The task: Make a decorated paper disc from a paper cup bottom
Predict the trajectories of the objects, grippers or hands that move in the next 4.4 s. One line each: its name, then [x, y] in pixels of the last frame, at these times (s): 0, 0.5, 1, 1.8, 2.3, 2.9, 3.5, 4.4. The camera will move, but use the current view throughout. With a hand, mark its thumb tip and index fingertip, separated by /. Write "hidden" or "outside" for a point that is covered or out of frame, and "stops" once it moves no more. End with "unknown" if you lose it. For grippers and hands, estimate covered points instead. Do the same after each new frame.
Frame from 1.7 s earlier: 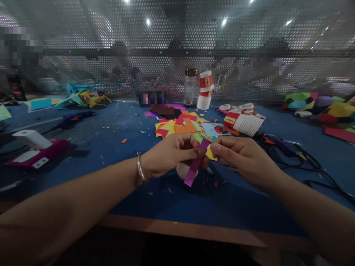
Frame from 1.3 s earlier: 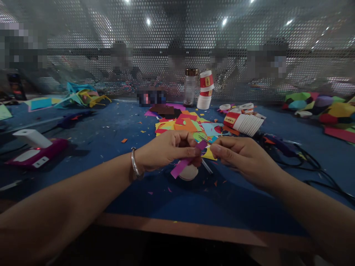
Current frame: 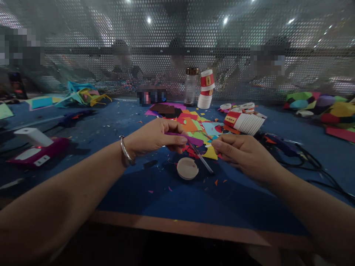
purple paper strip with rounded tip: [189, 139] [198, 136] [201, 133] [195, 134] [195, 135] [192, 133] [197, 132] [193, 137]
left hand: [193, 143]/[187, 142] [199, 137]/[193, 139] [204, 137]/[195, 138] [200, 135]/[193, 133] [196, 133]/[189, 132] [198, 133]/[192, 134] [199, 132]/[198, 133] [189, 133]/[182, 130]
right hand: [208, 141]/[225, 157] [210, 136]/[217, 150] [209, 138]/[213, 152] [210, 143]/[217, 158] [209, 143]/[220, 160] [203, 150]/[221, 166] [202, 152]/[215, 167] [204, 139]/[218, 151]

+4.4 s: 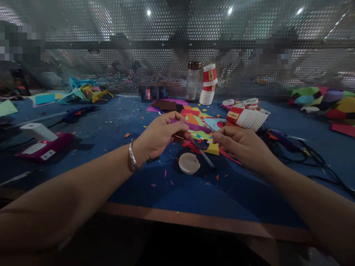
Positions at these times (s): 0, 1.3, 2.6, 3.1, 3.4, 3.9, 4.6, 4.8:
purple paper strip with rounded tip: [195, 132] [202, 140] [222, 185] [219, 183] stops
clear pen with black ends: [203, 154] [203, 154] hidden [248, 150] [245, 153] [241, 155] stops
small red-handled scissors: [215, 131] [222, 144] [217, 142] [220, 147] stops
left hand: [191, 128]/[184, 125] [197, 142]/[210, 139] [225, 193]/[225, 190] [218, 206]/[219, 194] [232, 233]/[223, 195] [222, 209]/[221, 196] [221, 201]/[221, 189] [222, 204]/[222, 192]
right hand: [206, 133]/[220, 147] [218, 145]/[221, 144] [214, 133]/[211, 133] [223, 152]/[226, 156] [218, 157]/[218, 162] [215, 158]/[216, 164] [214, 160]/[215, 166] [214, 160]/[216, 167]

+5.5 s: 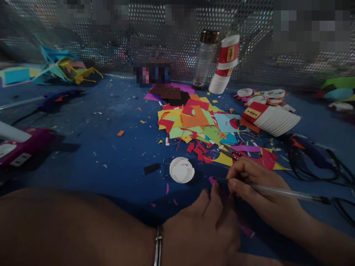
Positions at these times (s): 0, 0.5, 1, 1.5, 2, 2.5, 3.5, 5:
left hand: [235, 238]/[233, 209] [235, 245]/[231, 215] [233, 240]/[231, 211] [233, 239]/[231, 208] [233, 240]/[230, 210] [233, 239]/[232, 210] [233, 240]/[232, 217] [234, 236]/[231, 211]

